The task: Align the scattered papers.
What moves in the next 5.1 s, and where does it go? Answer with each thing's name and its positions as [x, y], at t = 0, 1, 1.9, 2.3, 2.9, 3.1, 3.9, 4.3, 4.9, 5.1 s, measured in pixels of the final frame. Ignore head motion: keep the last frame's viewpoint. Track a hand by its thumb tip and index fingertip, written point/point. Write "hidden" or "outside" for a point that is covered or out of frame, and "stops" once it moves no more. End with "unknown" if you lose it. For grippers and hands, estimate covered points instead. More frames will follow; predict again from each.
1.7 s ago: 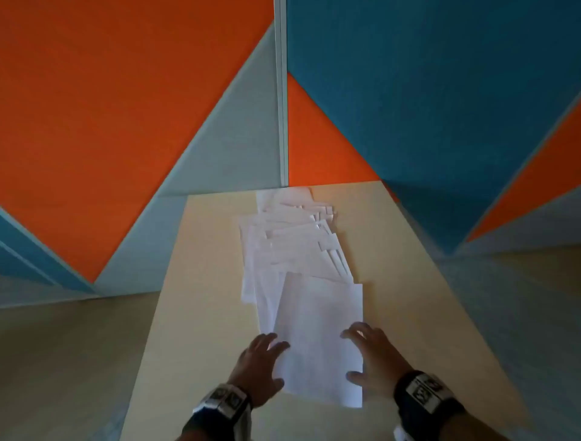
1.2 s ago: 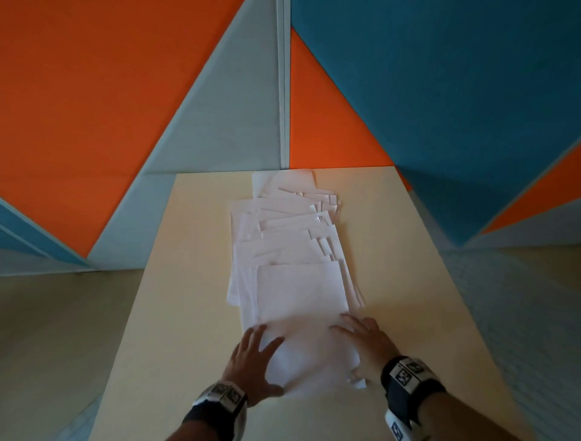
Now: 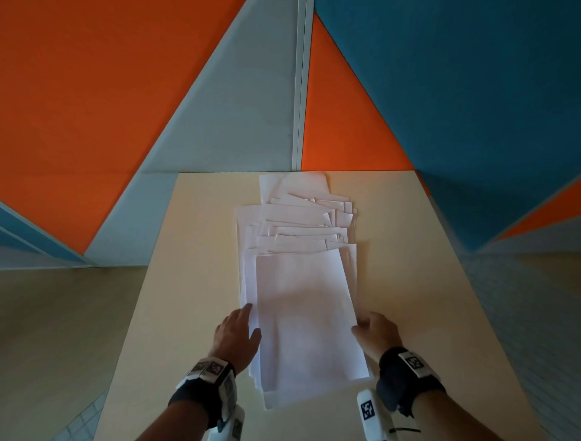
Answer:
stack of white paper sheets: [300, 275] [298, 272] [299, 263] [300, 261] [297, 257] [298, 256] [289, 260] [287, 262] [286, 270] [286, 271]
left hand: [257, 325]/[248, 299] [266, 291]/[255, 261] [262, 249]/[255, 232] [257, 239]/[252, 223] [260, 231]/[253, 213] [264, 231]/[257, 215] [235, 241]/[233, 228] [244, 281]/[236, 271] [249, 319]/[241, 302] [241, 333]/[238, 323]
right hand: [357, 330]/[358, 327] [345, 285]/[347, 287] [335, 244]/[346, 238] [334, 238]/[344, 226] [329, 225]/[337, 211] [326, 222]/[335, 202] [334, 231]/[338, 225] [329, 261]/[335, 256] [337, 312]/[341, 307] [348, 320]/[347, 321]

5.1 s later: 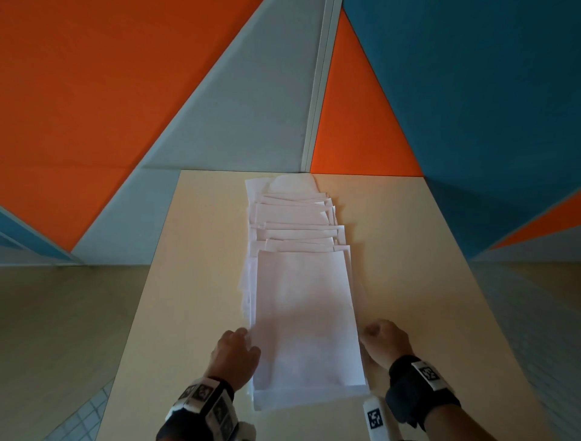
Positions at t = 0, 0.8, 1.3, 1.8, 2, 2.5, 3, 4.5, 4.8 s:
stack of white paper sheets: [300, 278] [300, 278] [302, 279] [301, 284] [301, 285] [300, 287] [299, 288] [293, 269] [293, 268]
left hand: [253, 344]/[248, 332] [257, 308]/[250, 282] [256, 315]/[253, 285] [256, 319]/[251, 289] [259, 322]/[255, 292] [270, 374]/[267, 319] [272, 436]/[279, 347] [272, 271]/[262, 245] [258, 259]/[251, 237]
right hand: [364, 332]/[363, 332] [365, 300]/[361, 298] [362, 293]/[361, 295] [354, 310]/[353, 310] [352, 310]/[348, 313] [350, 339]/[354, 335] [343, 429]/[342, 342] [342, 256]/[348, 260] [340, 248]/[338, 252]

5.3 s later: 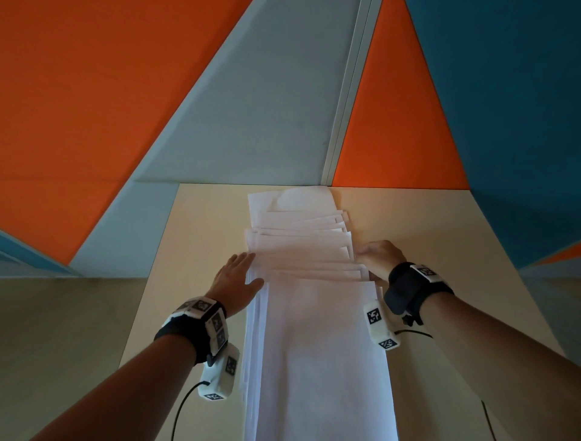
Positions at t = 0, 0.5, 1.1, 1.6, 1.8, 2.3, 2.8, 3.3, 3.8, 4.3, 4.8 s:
stack of white paper sheets: [312, 307] [310, 303] [308, 302] [310, 314] [310, 317] [308, 324] [317, 359] [315, 372] [310, 354] [301, 332] [304, 322]
left hand: [261, 277]/[252, 249] [268, 270]/[256, 240] [270, 271]/[270, 249] [280, 281]/[282, 257] [289, 293]/[281, 262] [286, 329]/[276, 267] [297, 411]/[302, 337] outside outside/[307, 424] outside/[283, 424] outside/[283, 400]
right hand: [359, 259]/[354, 262] [354, 241]/[352, 233] [316, 235]/[315, 215] [306, 242]/[310, 219] [308, 242]/[310, 209] [299, 257]/[304, 233] [342, 410]/[317, 335] outside outside/[339, 418] outside/[335, 388] [381, 372]/[387, 339]

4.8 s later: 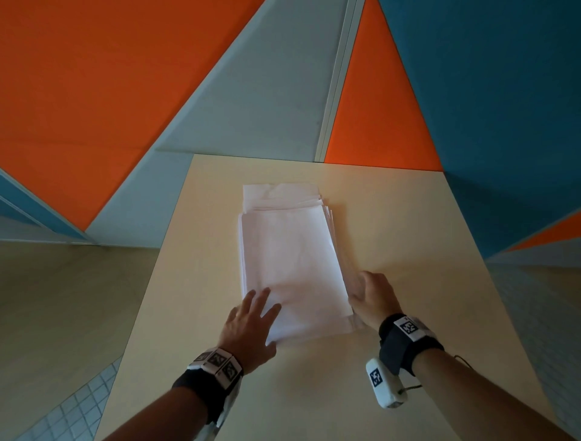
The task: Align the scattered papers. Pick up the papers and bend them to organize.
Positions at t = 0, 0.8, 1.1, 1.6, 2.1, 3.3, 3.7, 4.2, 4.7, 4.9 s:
stack of white paper sheets: [293, 260] [297, 243] [296, 244] [297, 244] [298, 249] [295, 230] stops
left hand: [272, 358]/[275, 316] [266, 329]/[264, 298] [266, 286]/[255, 265] [247, 276]/[248, 249] [234, 290]/[246, 256] [252, 268]/[246, 249] [259, 254]/[250, 249] [259, 238]/[250, 244] [266, 228]/[253, 235] [268, 235]/[260, 227]
right hand: [351, 297]/[358, 278] [352, 282]/[354, 280] [347, 274]/[347, 282] [342, 275]/[350, 287] [334, 285]/[341, 283] [341, 248]/[351, 255] [335, 249]/[346, 244] [328, 258]/[345, 243] stops

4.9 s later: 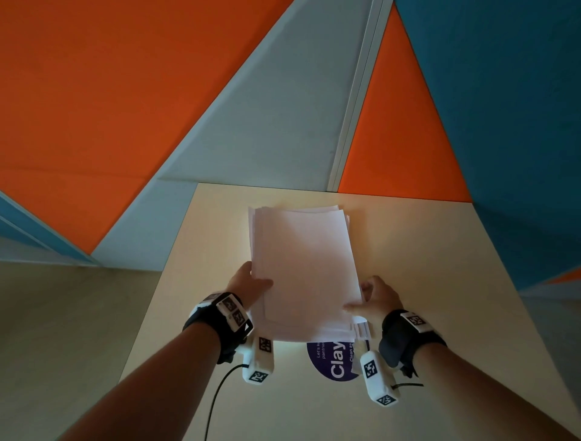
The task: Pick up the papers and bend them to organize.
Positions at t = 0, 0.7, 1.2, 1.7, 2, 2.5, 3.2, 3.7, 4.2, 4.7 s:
stack of white paper sheets: [304, 273] [334, 240] [339, 316] [371, 345] [367, 359] [373, 356] [373, 376] [374, 368] [378, 364] [392, 368]
left hand: [273, 281]/[265, 270] [267, 290]/[270, 266] [277, 319]/[279, 314] [301, 332]/[302, 324] [309, 348]/[301, 318] [324, 337]/[320, 325] [305, 292]/[309, 289] [301, 291]/[308, 298] [333, 335]/[314, 288] [329, 331]/[332, 321]
right hand: [342, 308]/[361, 289] [364, 268]/[371, 269] [379, 339]/[385, 323] [402, 366]/[419, 338] [403, 381]/[420, 356] [403, 370]/[417, 349] [404, 380]/[419, 366] [404, 373]/[419, 362] [408, 359]/[422, 342] [514, 335]/[478, 320]

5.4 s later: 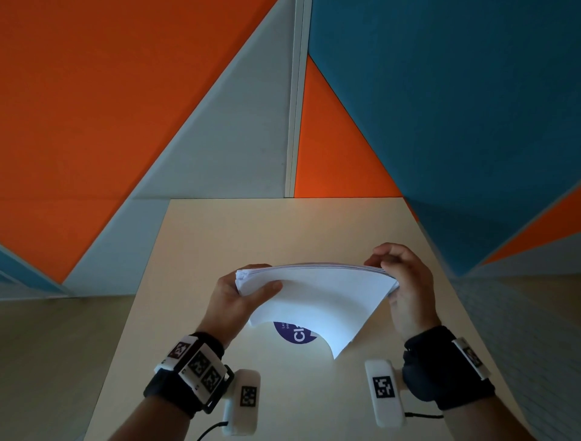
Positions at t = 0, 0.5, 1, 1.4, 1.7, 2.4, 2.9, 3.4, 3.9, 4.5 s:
stack of white paper sheets: [317, 300] [312, 291] [313, 299] [314, 293] [310, 297] [307, 304] [305, 302] [308, 300] [310, 298] [309, 303]
left hand: [278, 282]/[277, 271] [277, 282]/[274, 281] [279, 304]/[277, 297] [281, 296]/[279, 293] [275, 307]/[271, 304] [255, 263]/[258, 261] [255, 257]/[259, 257] [271, 277]/[264, 265] [275, 273]/[282, 267] [274, 277]/[278, 273]
right hand: [383, 264]/[373, 256] [337, 305]/[343, 288] [334, 316]/[340, 299] [333, 310]/[340, 295] [329, 314]/[335, 300] [369, 278]/[356, 276] [367, 273]/[354, 269] [353, 283]/[356, 264] [345, 282]/[346, 272] [348, 288]/[348, 277]

